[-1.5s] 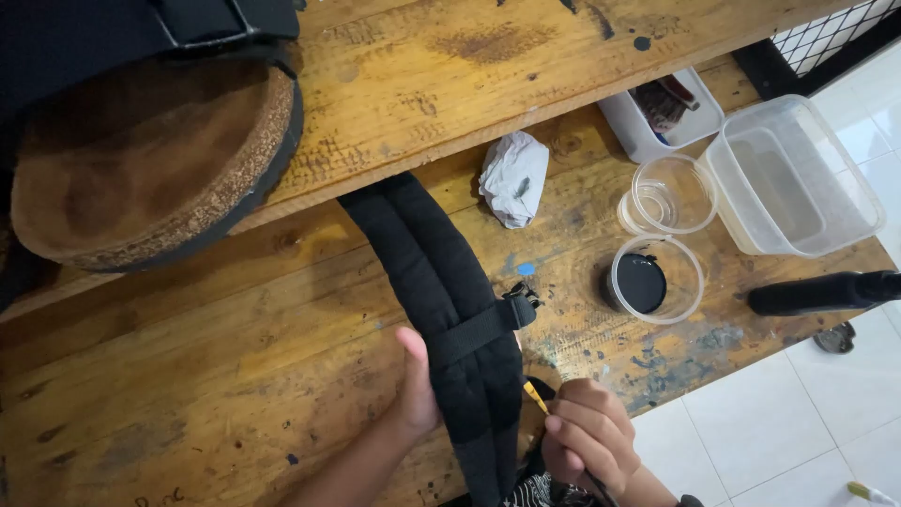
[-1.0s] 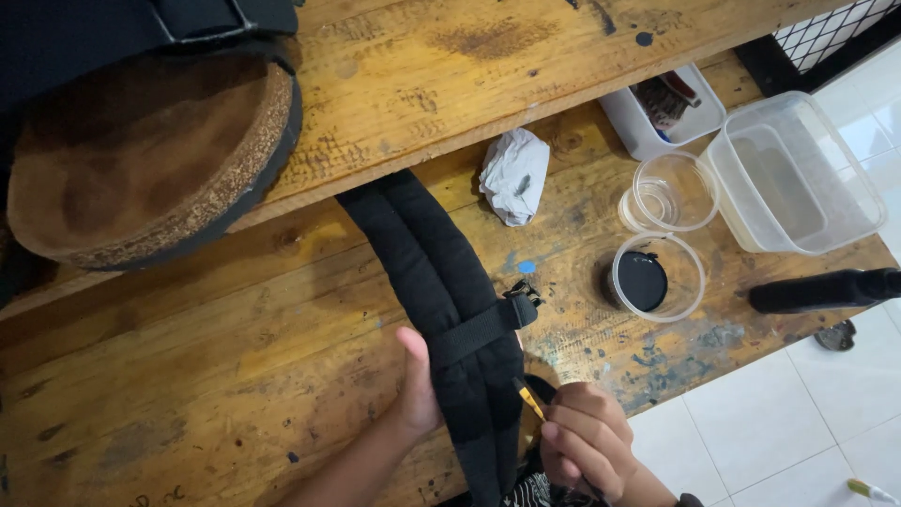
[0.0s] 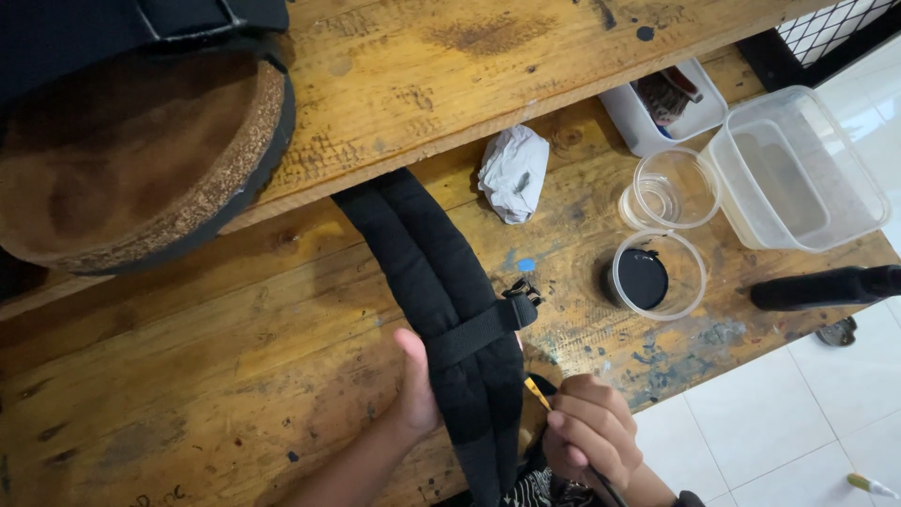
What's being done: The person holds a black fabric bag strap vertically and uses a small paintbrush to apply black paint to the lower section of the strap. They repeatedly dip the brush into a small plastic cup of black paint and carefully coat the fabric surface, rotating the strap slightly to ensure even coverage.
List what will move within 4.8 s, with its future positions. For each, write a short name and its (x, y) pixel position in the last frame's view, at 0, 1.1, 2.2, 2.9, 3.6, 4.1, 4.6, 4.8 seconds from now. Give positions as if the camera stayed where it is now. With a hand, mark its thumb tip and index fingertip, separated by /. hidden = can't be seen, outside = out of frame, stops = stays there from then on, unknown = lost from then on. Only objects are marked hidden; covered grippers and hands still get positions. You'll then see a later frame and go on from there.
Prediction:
small paintbrush with gold ferrule: (583, 456) (564, 465) (563, 467) (580, 467) (580, 470) (577, 479) (606, 484) (682, 475)
left hand: (396, 339)/(483, 298) (405, 343)/(487, 293) (409, 346)/(489, 298) (401, 328)/(479, 291) (397, 327)/(483, 296) (396, 322)/(483, 294) (391, 309)/(512, 316) (395, 298)/(503, 323)
right hand: (575, 456)/(554, 418) (553, 475)/(536, 433) (551, 465)/(536, 434) (579, 474)/(555, 436) (574, 476)/(550, 436) (561, 481)/(542, 442) (593, 477)/(558, 443) (654, 445)/(615, 418)

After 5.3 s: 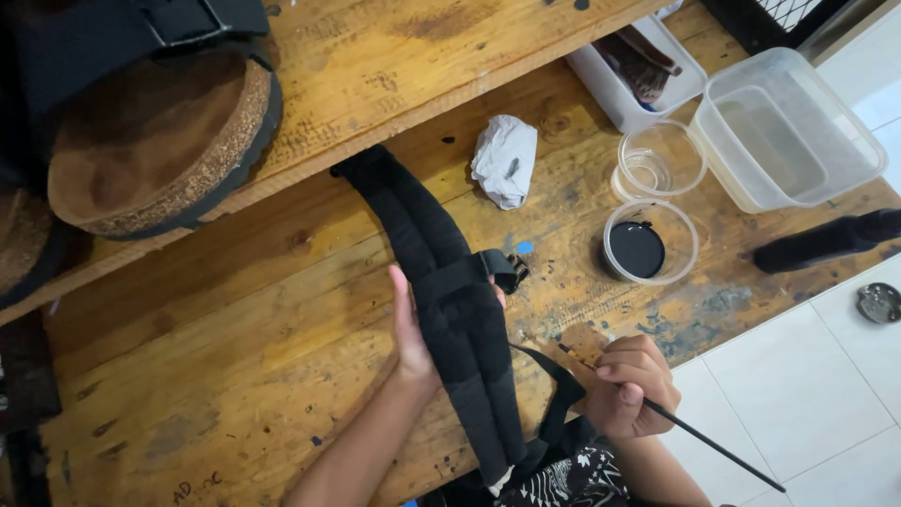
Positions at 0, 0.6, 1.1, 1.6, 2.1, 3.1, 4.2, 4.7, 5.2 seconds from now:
black padded bag strap: (443, 268) (446, 266) (444, 264) (442, 271) (506, 306) (501, 302) (432, 272) (428, 282) (420, 279)
small paintbrush with gold ferrule: (670, 415) (650, 412) (640, 415) (649, 412) (680, 413) (734, 404) (712, 390) (716, 414) (707, 405)
left hand: (387, 269)/(489, 279) (397, 268)/(473, 255) (394, 265)/(479, 264) (382, 268)/(464, 246) (454, 308)/(568, 356) (445, 318)/(564, 305) (347, 233)/(486, 248) (330, 233)/(478, 266) (324, 234)/(472, 261)
right hand: (633, 387)/(603, 376) (616, 386)/(589, 375) (618, 394)/(593, 383) (612, 388)/(588, 378) (677, 406)/(641, 388) (731, 390)/(693, 363) (711, 378)/(679, 363) (702, 393)/(676, 372) (686, 381)/(678, 369)

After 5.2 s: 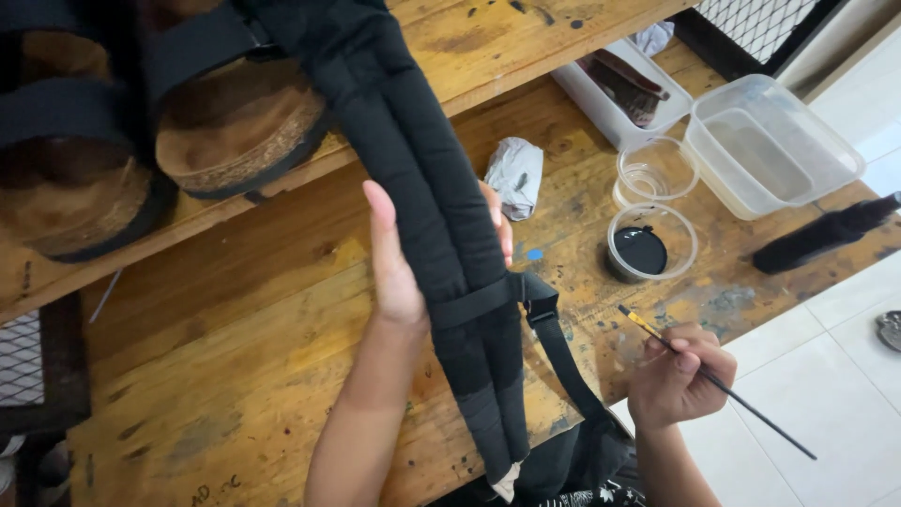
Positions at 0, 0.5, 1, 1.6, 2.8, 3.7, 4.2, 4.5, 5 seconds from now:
black padded bag strap: (443, 225) (439, 202) (447, 187) (439, 185) (450, 209) (459, 196) stops
small paintbrush with gold ferrule: (712, 379) (756, 287) (712, 261) (713, 260) (566, 457) (574, 437) stops
left hand: (366, 185)/(488, 210) (370, 179)/(490, 203) (385, 181)/(494, 178) (380, 180)/(494, 184) (379, 181)/(495, 194) (387, 180)/(501, 186) (389, 179)/(505, 197) stops
right hand: (690, 355)/(682, 349) (734, 261)/(717, 260) (678, 237)/(668, 250) (686, 234)/(676, 246) (572, 465)/(553, 442) (571, 449)/(548, 422) (568, 458)/(549, 424) (567, 456)/(546, 421) (571, 447)/(544, 419)

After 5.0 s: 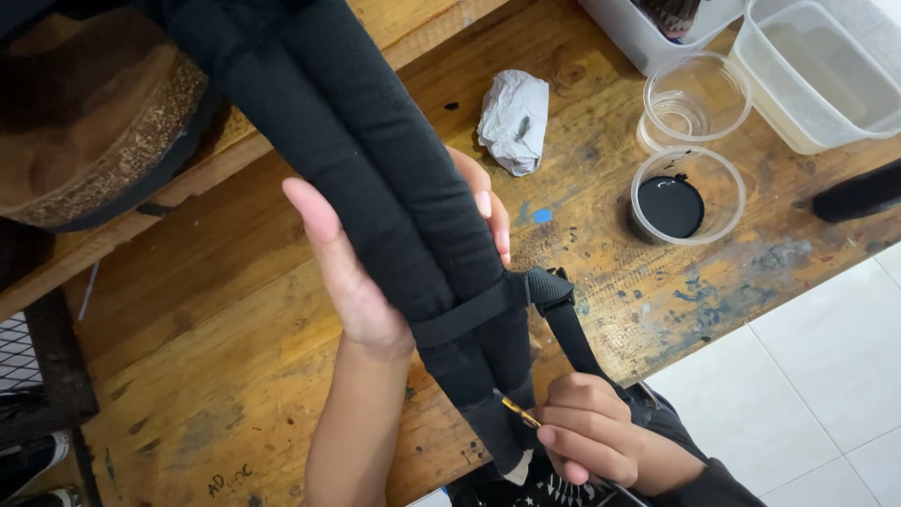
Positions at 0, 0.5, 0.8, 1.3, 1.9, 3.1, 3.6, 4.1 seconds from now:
small paintbrush with gold ferrule: (580, 456) (567, 453) (571, 460) (553, 460) (545, 470) (559, 461) (548, 475) (866, 340)
left hand: (289, 195)/(464, 200) (290, 198)/(457, 191) (290, 194)/(460, 191) (287, 196)/(452, 196) (294, 191)/(461, 198) (301, 178)/(452, 187) (299, 179)/(459, 196) (290, 189)/(456, 209)
right hand: (577, 476)/(547, 432) (564, 481)/(539, 428) (573, 488)/(549, 437) (545, 495)/(526, 433) (538, 501)/(519, 446) (551, 480)/(529, 432) outside/(519, 445) (803, 281)/(789, 283)

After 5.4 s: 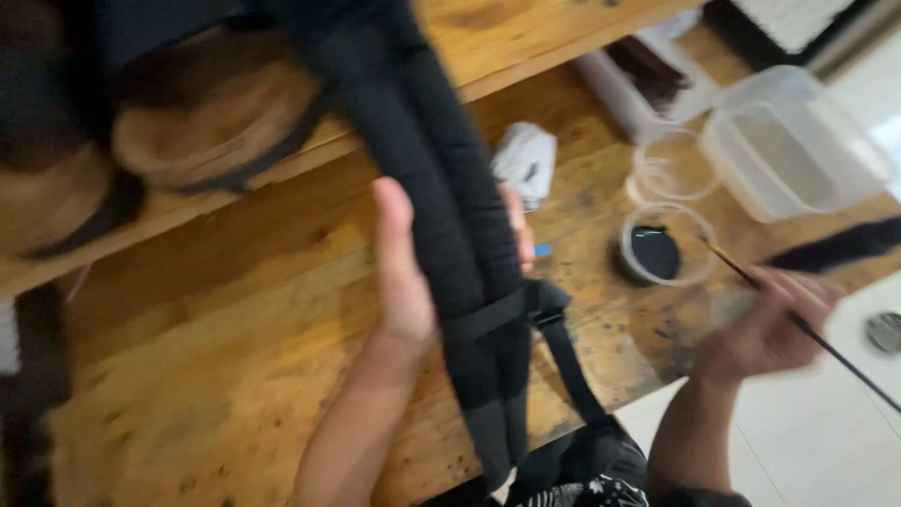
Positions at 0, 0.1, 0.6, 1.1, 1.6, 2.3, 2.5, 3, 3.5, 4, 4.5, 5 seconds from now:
small paintbrush with gold ferrule: (800, 324) (774, 368) (539, 500) (531, 491) (538, 490) (545, 474) (545, 475) (533, 479) (519, 483) (513, 484) (535, 483) (643, 445)
left hand: (379, 187)/(511, 219) (385, 185)/(513, 209) (383, 181)/(504, 206) (388, 180)/(504, 209) (385, 180)/(501, 208) (388, 179)/(501, 212) (390, 180)/(502, 215) (392, 179)/(501, 219) (401, 176)/(507, 226) (399, 175)/(509, 233) (398, 176)/(508, 218) (382, 181)/(508, 203)
right hand: (780, 286)/(753, 285) (791, 373)/(741, 359) (519, 487)/(520, 483) (525, 495)/(515, 470) (523, 481)/(518, 468) (547, 493)/(530, 454) (552, 499)/(532, 457) (526, 482)/(520, 461) (507, 484)/(507, 466) (505, 500)/(500, 465) (517, 472)/(520, 466) (682, 466)/(649, 455)

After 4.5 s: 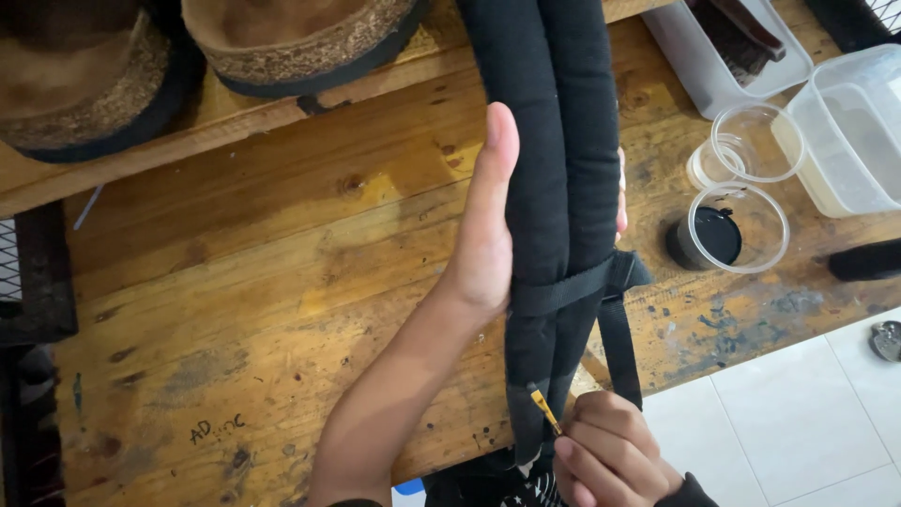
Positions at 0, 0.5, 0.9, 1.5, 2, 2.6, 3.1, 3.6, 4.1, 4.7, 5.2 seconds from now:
black padded bag strap: (565, 158) (562, 164) (567, 151) (604, 142) (585, 157) (565, 178) (554, 200) (537, 198) stops
small paintbrush with gold ferrule: (580, 465) (691, 436) (873, 297) (801, 254) (859, 304) (811, 340) (668, 469) (564, 463) (560, 460) stops
left hand: (493, 112)/(623, 175) (481, 114)/(627, 157) (484, 110)/(632, 163) (536, 106)/(645, 156) (496, 113)/(640, 162) (481, 110)/(624, 167) (549, 147)/(560, 56) (533, 153)/(520, 21) (526, 157)/(516, 24) (522, 154)/(517, 19) (514, 155)/(516, 20)
right hand: (562, 453)/(563, 446) (733, 461)/(697, 446) (842, 259)/(798, 259) (773, 227)/(758, 246) (843, 253)/(803, 249) (795, 281)/(767, 278) (668, 490)/(659, 461) (557, 439)/(555, 466) (549, 440)/(547, 459) (551, 434)/(548, 459) (547, 435)/(543, 453)

